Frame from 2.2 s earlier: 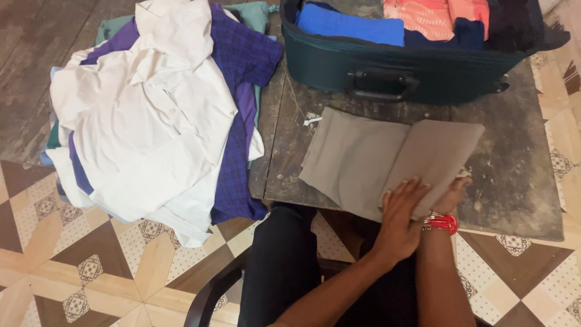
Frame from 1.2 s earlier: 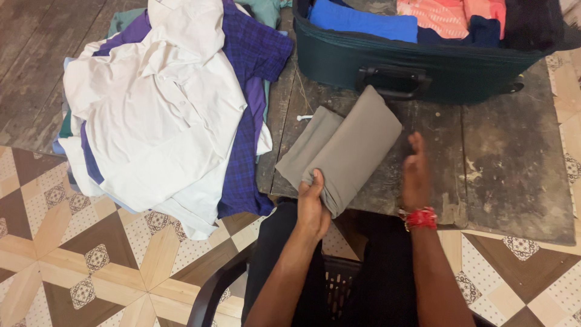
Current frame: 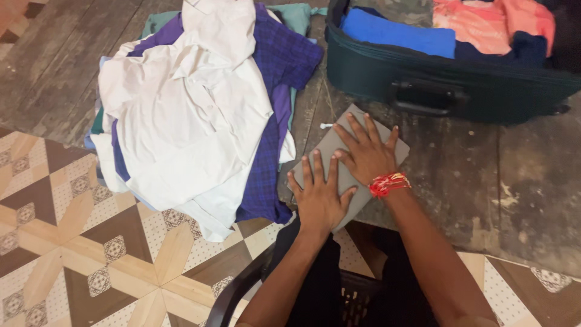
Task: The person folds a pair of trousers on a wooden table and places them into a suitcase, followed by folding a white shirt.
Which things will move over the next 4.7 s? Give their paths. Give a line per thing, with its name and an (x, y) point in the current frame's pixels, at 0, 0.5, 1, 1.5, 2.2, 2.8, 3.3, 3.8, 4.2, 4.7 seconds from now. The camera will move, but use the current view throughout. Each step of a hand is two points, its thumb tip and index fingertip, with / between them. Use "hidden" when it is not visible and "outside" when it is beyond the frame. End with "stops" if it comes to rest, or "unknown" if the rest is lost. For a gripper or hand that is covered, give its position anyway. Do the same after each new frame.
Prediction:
grey-brown trousers: (348, 166) (348, 166) (358, 174) (432, 207) (410, 198) (404, 193) stops
left hand: (354, 189)/(333, 156) (350, 189)/(333, 158) (355, 200)/(340, 166) (401, 223)/(397, 190) (369, 171)/(355, 152) (391, 190)/(385, 157) (390, 190)/(387, 158) (392, 193)/(390, 160) (392, 193)/(389, 160) (391, 199)/(385, 162)
right hand: (337, 154)/(338, 128) (338, 151)/(342, 122) (380, 148)/(401, 133) (459, 213)/(473, 190) (388, 228)/(392, 196) (406, 190)/(424, 162) (396, 187)/(412, 161) (398, 185)/(415, 159) (397, 186)/(415, 160) (409, 194)/(423, 164)

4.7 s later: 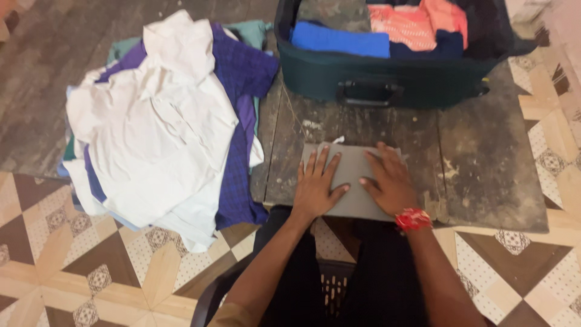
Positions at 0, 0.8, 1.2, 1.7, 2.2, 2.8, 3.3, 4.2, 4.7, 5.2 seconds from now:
grey-brown trousers: (355, 181) (377, 158) (373, 171) outside (426, 37) (419, 59) (413, 73) (409, 74) (412, 76) (410, 82)
left hand: (344, 185)/(334, 153) (341, 142)/(313, 115) (342, 180)/(315, 157) (386, 22)/outside (375, 59)/(369, 14) (374, 87)/(382, 55) (370, 100)/(376, 101) (439, 69)/(446, 42) (433, 64)/(430, 50) (370, 87)/(395, 59)
right hand: (358, 179)/(366, 151) (414, 144)/(411, 147) (403, 167)/(407, 166) (499, 2)/outside (470, 38)/(486, 27) (433, 73)/(452, 75) (422, 100)/(440, 100) (417, 97)/(427, 97) (420, 96)/(429, 96) (423, 107)/(433, 79)

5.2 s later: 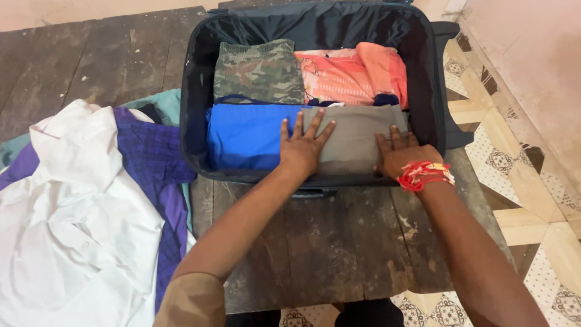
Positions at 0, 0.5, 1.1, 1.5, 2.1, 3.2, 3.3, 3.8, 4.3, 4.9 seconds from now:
grey-brown trousers: (356, 139) (352, 136) (336, 120) stops
white shirt: (73, 227) (73, 227) (73, 227) (73, 227) (73, 227) (73, 227) (73, 227) (94, 244) (117, 252) (176, 278)
dark green suitcase: (313, 98) (313, 98) (309, 105) (306, 94) (305, 109) (294, 107) stops
left hand: (313, 155)/(334, 121) (313, 174)/(307, 144) (278, 171)/(257, 164) (281, 164)/(259, 156) (270, 177)/(252, 170) (150, 299)/(119, 274) (144, 289)/(125, 267) (193, 304)/(193, 298) (259, 323)/(262, 309) (257, 300)/(239, 275)
right hand: (375, 168)/(379, 133) (381, 165)/(389, 135) (368, 140)/(376, 142) (375, 115)/(381, 115) (365, 137)/(375, 143) (298, 259)/(311, 222) (295, 267)/(299, 239) (290, 264)/(295, 237) (289, 263)/(293, 236) (286, 260)/(291, 235)

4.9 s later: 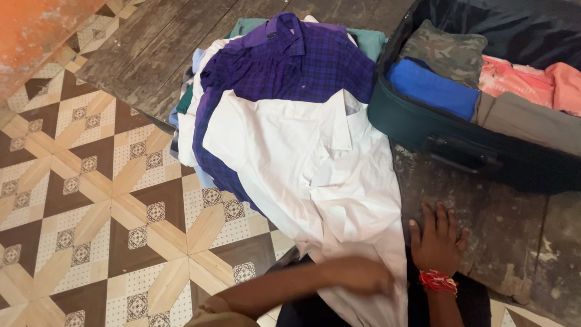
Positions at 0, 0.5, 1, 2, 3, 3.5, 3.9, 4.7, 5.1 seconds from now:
white shirt: (318, 182) (318, 197) (342, 227) (498, 203) (520, 238) (498, 251) (499, 249) (496, 235) (496, 234)
left hand: (390, 232)/(384, 206) (361, 211)/(353, 185) (349, 214)/(341, 187) (385, 204)/(375, 181) (410, 281)/(397, 261) (369, 256)/(363, 255) (367, 256)/(358, 238) (391, 265)/(378, 262) (405, 265)/(400, 261)
right hand: (412, 222)/(427, 206) (372, 259)/(382, 250) (383, 277)/(383, 261) (496, 267)/(546, 264) (433, 326)/(470, 313) (435, 316)/(424, 319) (413, 306)/(420, 297) (404, 258)/(418, 255) (417, 269)/(421, 268)

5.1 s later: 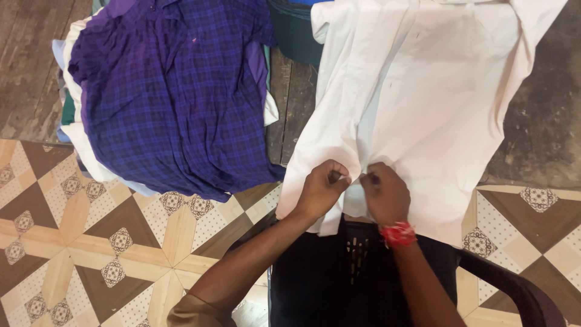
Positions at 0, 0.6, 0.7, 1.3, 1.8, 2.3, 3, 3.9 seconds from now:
left hand: (349, 178)/(345, 177) (371, 204)/(360, 197) (371, 203)/(365, 200) (373, 206)/(372, 205) (375, 205)/(372, 204) (381, 204)/(379, 202) (379, 204)/(379, 204) (379, 203)/(380, 199)
right hand: (363, 177)/(368, 175) (388, 205)/(384, 205) (386, 205)/(382, 204) (382, 210)/(381, 203) (381, 210)/(381, 200) (385, 212)/(386, 204) stops

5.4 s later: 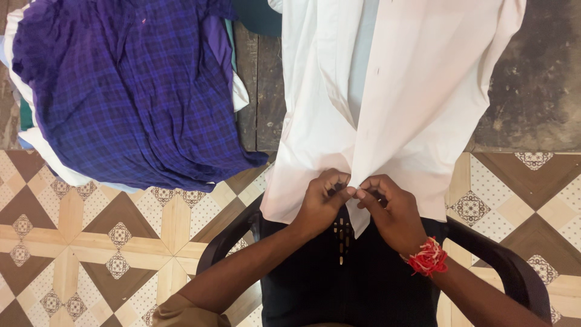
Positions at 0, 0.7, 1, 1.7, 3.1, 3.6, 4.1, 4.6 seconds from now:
white shirt: (374, 84) (377, 76) (377, 64) (372, 71) (368, 63) (362, 62) (353, 65) (361, 69)
left hand: (353, 189)/(355, 188) (359, 194)/(354, 186) (366, 210)/(366, 199) (360, 198)/(360, 185) (361, 102)/(355, 101) (332, 151)/(328, 142) (337, 157)/(336, 145) (335, 154)/(332, 150)
right hand: (357, 193)/(361, 190) (361, 189)/(369, 177) (363, 170)/(384, 151) (374, 154)/(385, 135) (380, 108)/(371, 89) (356, 147)/(361, 138) (346, 158)/(352, 151) (356, 167)/(345, 148)

